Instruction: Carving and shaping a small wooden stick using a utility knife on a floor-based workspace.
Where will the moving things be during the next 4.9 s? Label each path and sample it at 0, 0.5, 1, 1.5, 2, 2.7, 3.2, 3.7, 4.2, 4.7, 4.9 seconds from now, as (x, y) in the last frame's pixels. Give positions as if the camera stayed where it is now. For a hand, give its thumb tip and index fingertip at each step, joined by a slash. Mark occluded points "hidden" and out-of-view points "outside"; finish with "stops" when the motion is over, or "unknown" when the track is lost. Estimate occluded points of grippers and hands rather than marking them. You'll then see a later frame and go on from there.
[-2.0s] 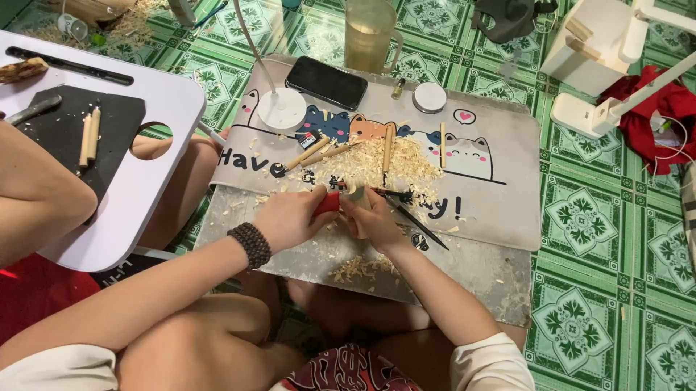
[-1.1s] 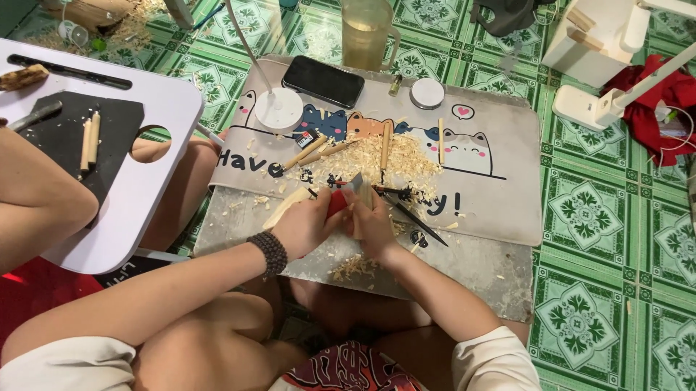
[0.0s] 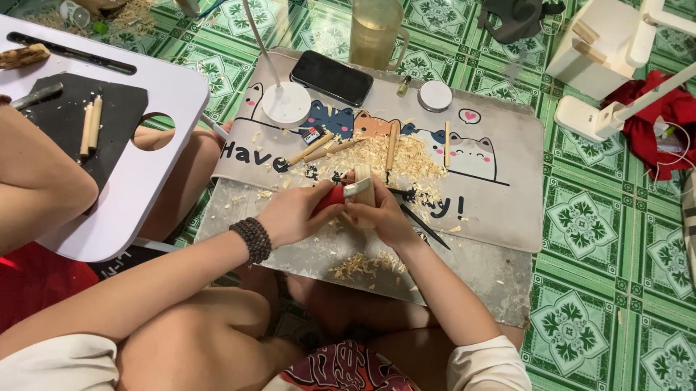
red utility knife: (334, 195) (336, 201) (340, 194) (337, 196) (343, 195) (348, 192) (340, 191) (337, 192) (342, 190) stops
left hand: (339, 209)/(330, 198) (341, 215)/(331, 204) (343, 207)/(327, 196) (342, 211)/(326, 197) (345, 209)/(331, 194) (356, 206)/(339, 193) (344, 206)/(329, 192) stops
right hand: (344, 206)/(347, 175) (341, 202)/(343, 179) (348, 186)/(349, 186) (346, 190)/(346, 185) (352, 188)/(352, 188) (358, 178)/(360, 187) (342, 198)/(348, 185) (341, 200)/(348, 185) (341, 196)/(353, 198) stops

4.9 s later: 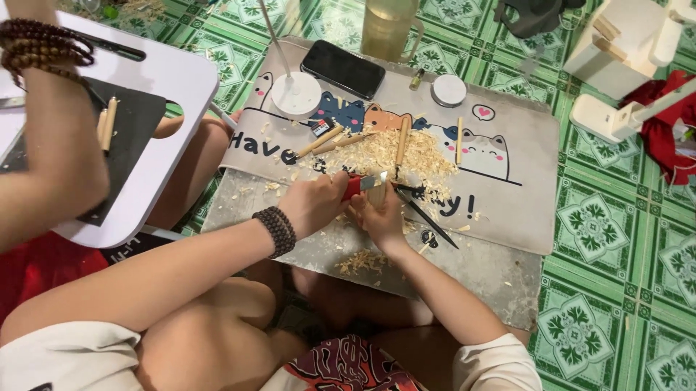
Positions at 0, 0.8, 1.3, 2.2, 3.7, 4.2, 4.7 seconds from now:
left hand: (350, 201)/(336, 186) (345, 205)/(328, 188) (343, 206)/(330, 191) (346, 204)/(330, 187) (345, 206)/(333, 190) (352, 201)/(336, 183) (339, 212)/(329, 193)
right hand: (353, 190)/(364, 193) (362, 185)/(363, 185) (358, 186)/(356, 180) (365, 185)/(363, 189) (347, 192)/(360, 186) (352, 187)/(364, 182) (338, 208)/(354, 173)

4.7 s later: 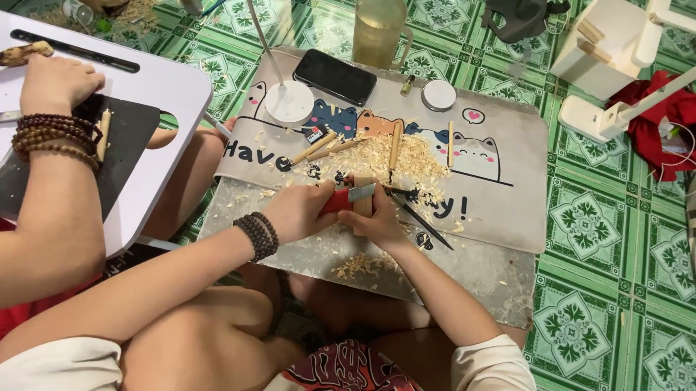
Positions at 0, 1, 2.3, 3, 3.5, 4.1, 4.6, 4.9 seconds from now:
pale wooden block: (362, 203) (370, 196) (369, 196) (367, 201) (371, 196) (371, 191) stops
left hand: (334, 219)/(324, 201) (341, 217)/(328, 200) (338, 218)/(324, 199) (349, 214)/(340, 209) (341, 209)/(328, 198) (344, 214)/(332, 202) (337, 219)/(327, 200) (342, 212)/(331, 194)
right hand: (333, 216)/(348, 180) (338, 201)/(350, 186) (342, 205)/(358, 182) (361, 186)/(356, 191) (375, 177)/(355, 194) (347, 212)/(358, 170) (338, 213)/(355, 185) (343, 202)/(358, 190)

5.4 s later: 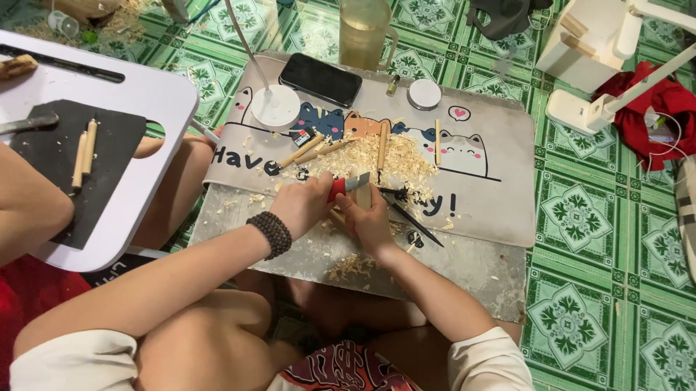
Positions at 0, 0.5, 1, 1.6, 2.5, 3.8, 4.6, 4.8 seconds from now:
red utility knife: (336, 189) (340, 182) (329, 181) (330, 202) (334, 196) (330, 192) (322, 191) (321, 192)
left hand: (332, 205)/(323, 189) (336, 183)/(324, 182) (338, 194)/(318, 182) (326, 217)/(319, 196) (329, 209)/(317, 194) (320, 198)/(313, 194) (328, 209)/(321, 204) (330, 209)/(322, 203)
right hand: (336, 191)/(347, 199) (339, 188)/(350, 196) (340, 190)/(350, 180) (331, 214)/(343, 177) (328, 203)/(343, 188) (327, 194)/(338, 199) (355, 189)/(347, 185) (362, 187)/(353, 180)

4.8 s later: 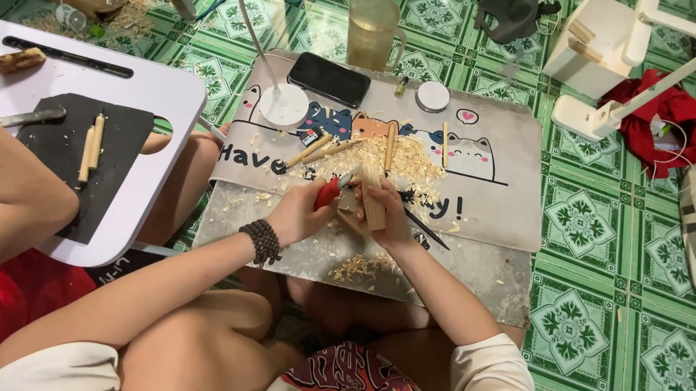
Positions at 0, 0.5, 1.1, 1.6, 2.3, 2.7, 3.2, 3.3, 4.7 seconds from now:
red utility knife: (327, 192) (327, 196) (330, 197) (338, 199) (341, 191) (343, 191) (337, 185) (332, 182) (332, 190)
pale wooden block: (372, 198) (368, 199) (358, 204) (364, 197) (372, 194) (371, 192) (372, 181) (370, 179) (366, 191)
left hand: (337, 209)/(328, 203) (332, 216)/(325, 201) (325, 213)/(316, 197) (338, 215)/(327, 198) (342, 208)/(331, 190) stops
right hand: (369, 188)/(360, 181) (364, 189)/(360, 178) (340, 208)/(345, 191) (332, 203)/(347, 190) (343, 192)/(357, 197) (342, 192)/(357, 199) (354, 183)/(357, 186) (358, 187)/(358, 183) (352, 194)/(353, 182)

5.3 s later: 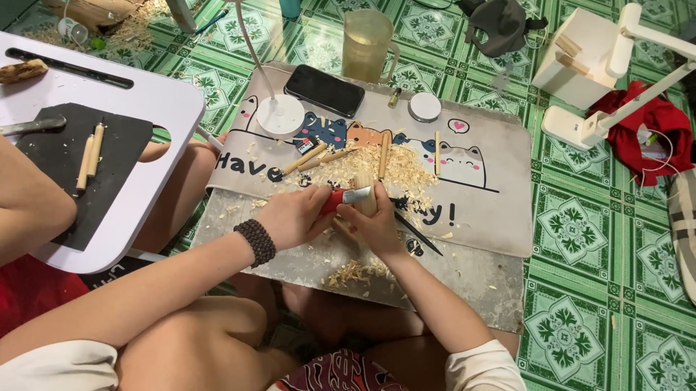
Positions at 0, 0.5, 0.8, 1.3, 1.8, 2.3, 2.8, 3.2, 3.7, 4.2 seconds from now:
red utility knife: (333, 200) (335, 195) (330, 193) (337, 196) (357, 207) (356, 210) (353, 212) (356, 208) (352, 208) (362, 200)
pale wooden block: (365, 197) (365, 199) (363, 198) (353, 211) (370, 196) (368, 199) (366, 200) (366, 199) (361, 205) (360, 201)
left hand: (331, 218)/(323, 200) (335, 213)/(329, 193) (329, 209)/(321, 190) (337, 222)/(340, 190) (302, 353)/(247, 346) (308, 366)/(241, 360) (299, 358)/(239, 364) (297, 374)/outside (284, 365)/outside (265, 370)/(252, 386)
right hand: (336, 206)/(353, 193) (342, 198)/(351, 203) (339, 199)/(348, 202) (338, 208)/(334, 194) (361, 191)/(350, 183) (361, 192)/(346, 185) (358, 191)/(347, 190) (358, 194)/(345, 192) (348, 207)/(341, 195) (341, 211)/(349, 197)

